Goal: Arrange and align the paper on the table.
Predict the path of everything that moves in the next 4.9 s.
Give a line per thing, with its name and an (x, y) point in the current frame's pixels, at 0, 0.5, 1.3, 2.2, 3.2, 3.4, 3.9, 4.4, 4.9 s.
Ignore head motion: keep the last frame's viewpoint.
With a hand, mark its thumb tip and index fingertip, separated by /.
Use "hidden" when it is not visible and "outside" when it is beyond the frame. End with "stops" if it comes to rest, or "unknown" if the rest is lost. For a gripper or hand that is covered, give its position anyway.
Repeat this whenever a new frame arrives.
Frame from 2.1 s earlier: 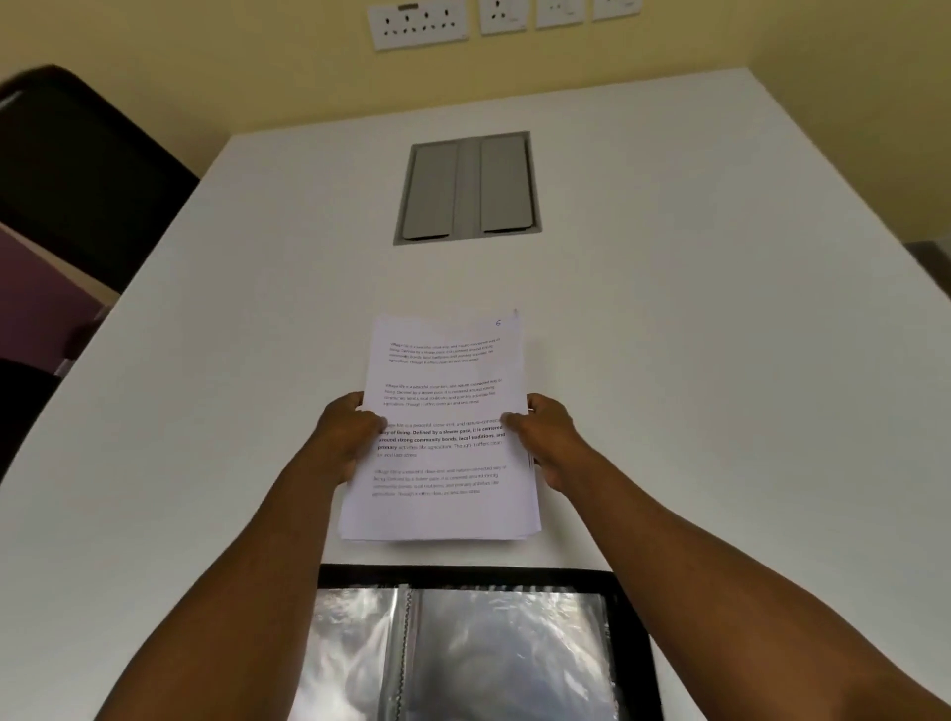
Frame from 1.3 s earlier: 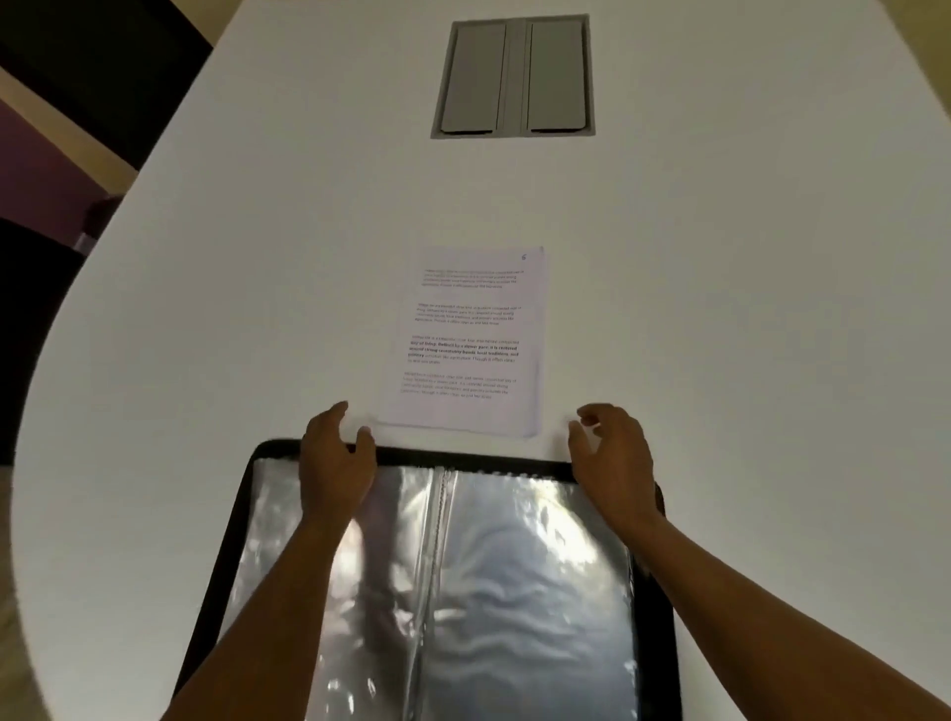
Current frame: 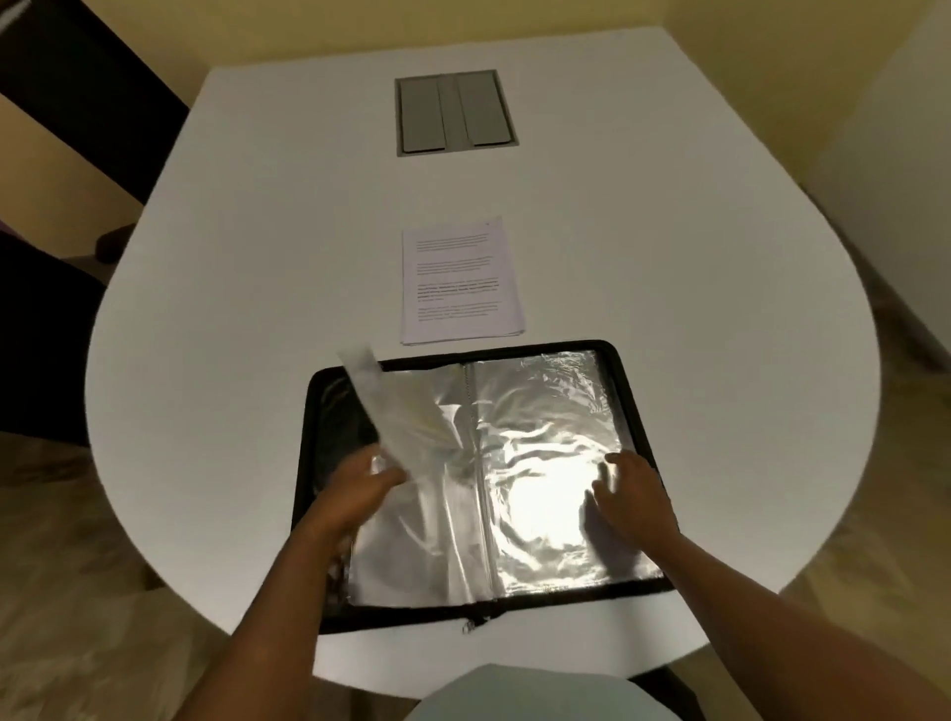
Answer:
black zip folder with plastic sleeves: (478, 483) (470, 484) (490, 488) (691, 422) (753, 364) stops
left hand: (413, 473)/(412, 454) (565, 482)/(562, 472) (344, 492)/(311, 502) (574, 434)/(547, 429) (650, 389)/(625, 381) (651, 388)/(624, 377) (502, 338)/(477, 330) (437, 297)/(400, 299) (431, 300)/(405, 306)
right hand: (598, 481)/(606, 462) (634, 436)/(591, 464) (648, 468)/(674, 472) (848, 401)/(863, 409) (811, 346)/(837, 329) (751, 363)/(763, 347) (610, 344)/(611, 337) (526, 294)/(529, 301) (511, 300)/(512, 295)

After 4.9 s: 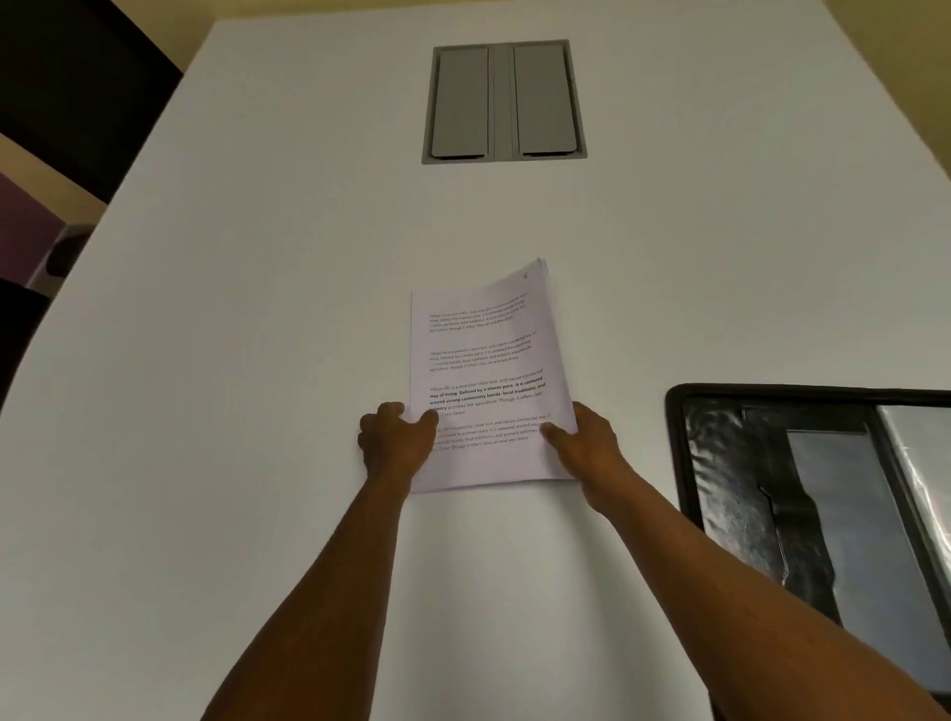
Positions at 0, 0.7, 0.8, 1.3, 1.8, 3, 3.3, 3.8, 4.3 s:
stack of printed papers: (487, 382) (491, 674) (489, 680) (504, 626) (482, 536) (462, 643) (461, 638) (459, 647) (451, 640)
left hand: (433, 408)/(399, 404) outside outside outside/(413, 672) (369, 713)/(357, 678) (506, 701)/(481, 667) (504, 698)/(475, 669) (509, 676)/(492, 719) (483, 682)/(485, 600)
right hand: (548, 424)/(550, 409) outside/(606, 690) outside/(599, 706) outside/(605, 701) outside/(578, 706) outside/(567, 667) outside/(555, 675) outside (544, 717)/(562, 706)

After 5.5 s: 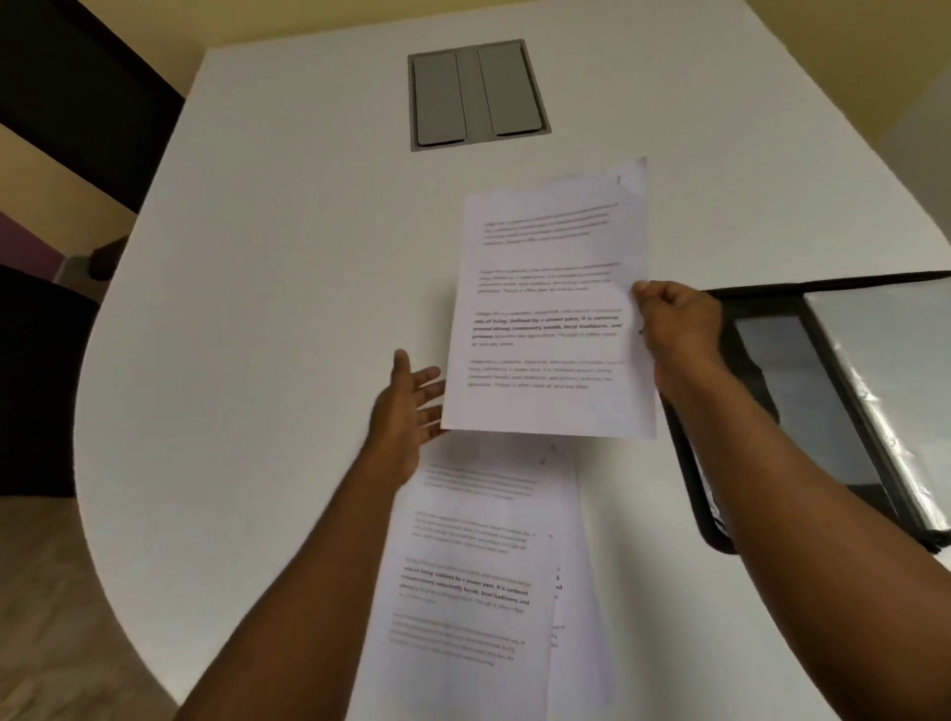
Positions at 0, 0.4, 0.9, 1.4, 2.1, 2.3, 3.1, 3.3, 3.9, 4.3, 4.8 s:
stack of printed papers: (483, 580) (483, 580) (483, 580) (483, 580) (483, 580) (483, 580) (483, 580) (492, 546) (473, 534) (467, 539) (468, 542)
printed paper sheet: (550, 305) (417, 295) (355, 292) (334, 291) (298, 276) (296, 272) (295, 281) stops
left hand: (404, 353)/(442, 373) (355, 327)/(358, 328) (300, 314)/(303, 319) (330, 326)/(305, 320) (292, 317)/(264, 301) (288, 312)/(254, 292) (455, 506)/(447, 477) (533, 601)/(506, 564) (562, 627)/(515, 565) (568, 623)/(508, 554) (514, 571)/(503, 567)
right hand: (637, 283)/(633, 299) (486, 271)/(477, 280) (407, 267)/(409, 277) (348, 314)/(362, 293) (312, 314)/(323, 275) (313, 303)/(327, 268) (545, 479)/(537, 458) (579, 568)/(576, 545) (581, 599)/(594, 573) (578, 587)/(591, 571) (561, 569)/(582, 535)

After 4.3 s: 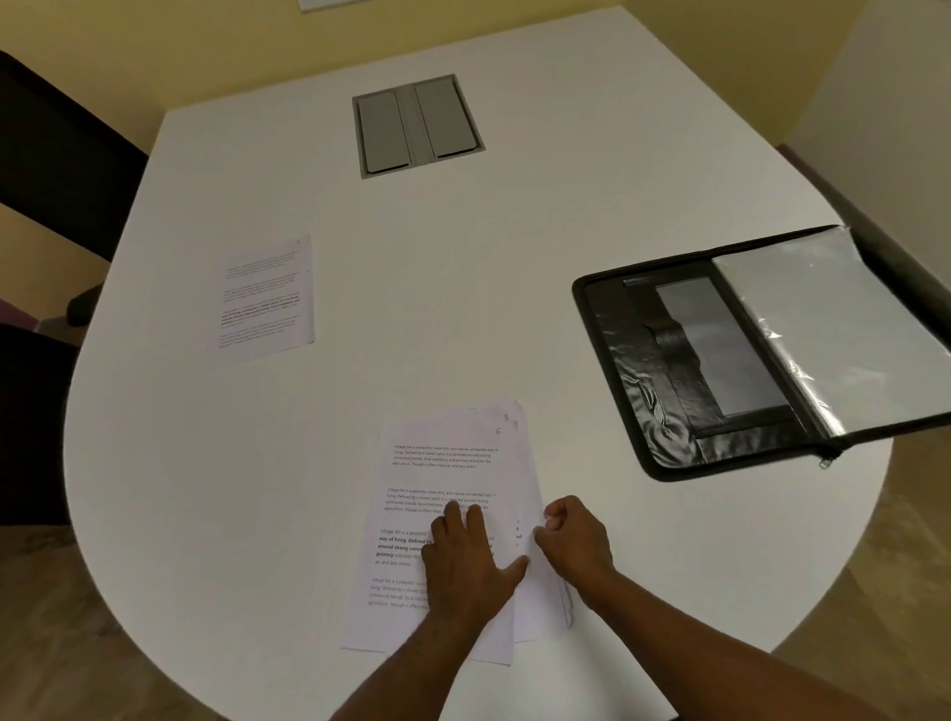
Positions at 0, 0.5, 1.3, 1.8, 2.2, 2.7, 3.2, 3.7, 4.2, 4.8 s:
stack of printed papers: (453, 528) (454, 531) (452, 536) (456, 537) (455, 537) (454, 540) (443, 536) (446, 539) (485, 552) (485, 552)
printed paper sheet: hidden hidden hidden hidden hidden hidden (504, 495) (584, 342) (471, 268) (381, 275)
left hand: (530, 555)/(474, 508) (479, 518)/(470, 518) (474, 492)/(470, 503) (473, 491)/(447, 498) (466, 482)/(445, 484) (468, 483)/(447, 480) (490, 507)/(462, 480) (544, 521)/(490, 472) (363, 334)/(400, 344) (339, 302)/(333, 300)
right hand: (538, 527)/(549, 512) (522, 513)/(540, 484) (508, 492)/(503, 489) (508, 483)/(527, 456) (486, 479)/(510, 446) (491, 490)/(513, 454) (529, 467)/(531, 481) (640, 302)/(640, 314) (534, 220)/(532, 233) (421, 251)/(430, 233)

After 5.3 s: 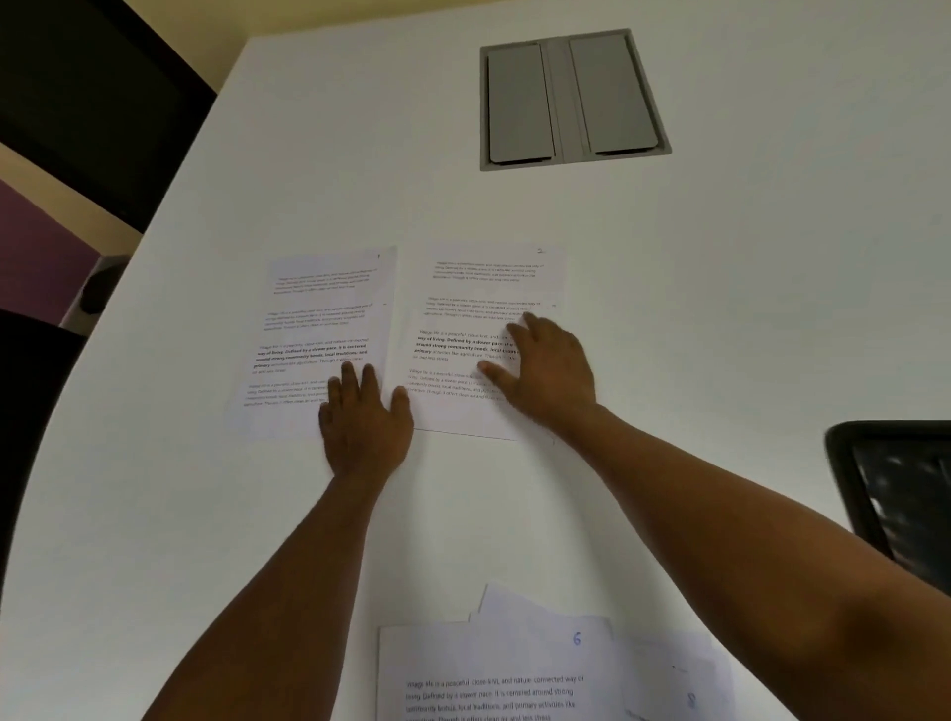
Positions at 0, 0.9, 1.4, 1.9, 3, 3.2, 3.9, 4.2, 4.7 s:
stack of printed papers: (542, 669) (542, 669) (542, 669) (507, 603) (500, 617) stops
printed paper sheet: (483, 339) (435, 332) (438, 349) stops
left hand: (396, 390)/(363, 365) (387, 416)/(350, 387) outside outside outside outside outside outside outside
right hand: (485, 362)/(513, 322) (464, 391)/(485, 342) outside outside outside outside outside outside outside

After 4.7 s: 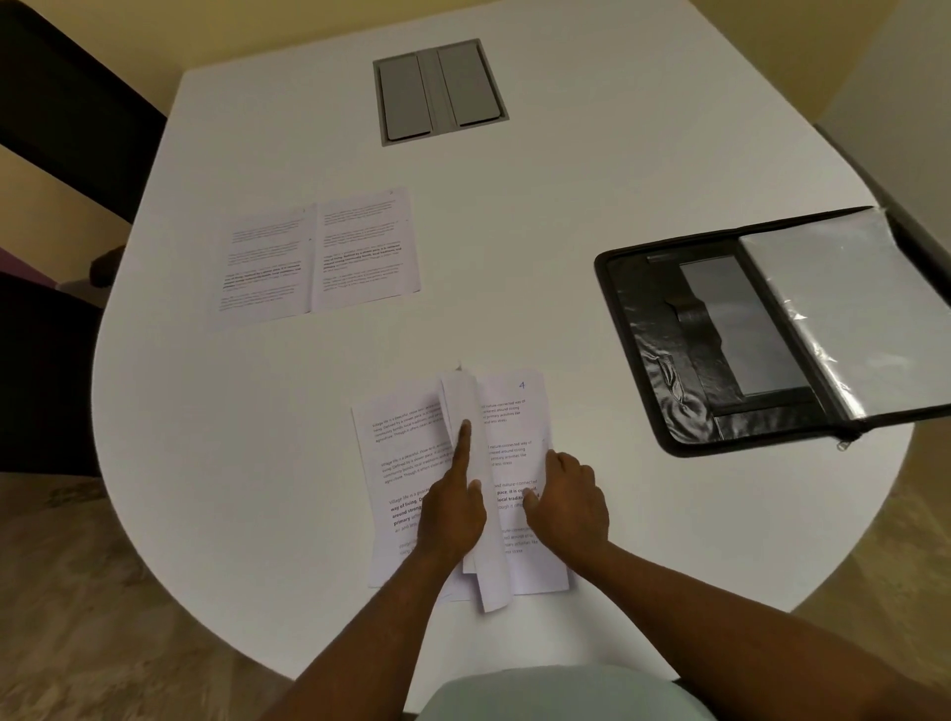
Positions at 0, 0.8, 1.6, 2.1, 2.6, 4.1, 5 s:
stack of printed papers: (461, 485) (463, 487) (463, 485) (457, 486) (460, 486) (470, 306) (470, 306)
printed paper sheet: hidden hidden hidden hidden (528, 473) (492, 227) (468, 214)
left hand: (480, 479)/(461, 421) (488, 463)/(484, 477) (476, 455)/(454, 430) (471, 463)/(480, 450) (482, 461)/(451, 403) (447, 246)/(441, 254) (441, 265)/(421, 251)
right hand: (521, 483)/(546, 454) (516, 479)/(521, 466) (534, 473)/(551, 492) (537, 459)/(550, 473) (523, 462)/(535, 468) (539, 204)/(538, 218) (487, 248)/(497, 235)

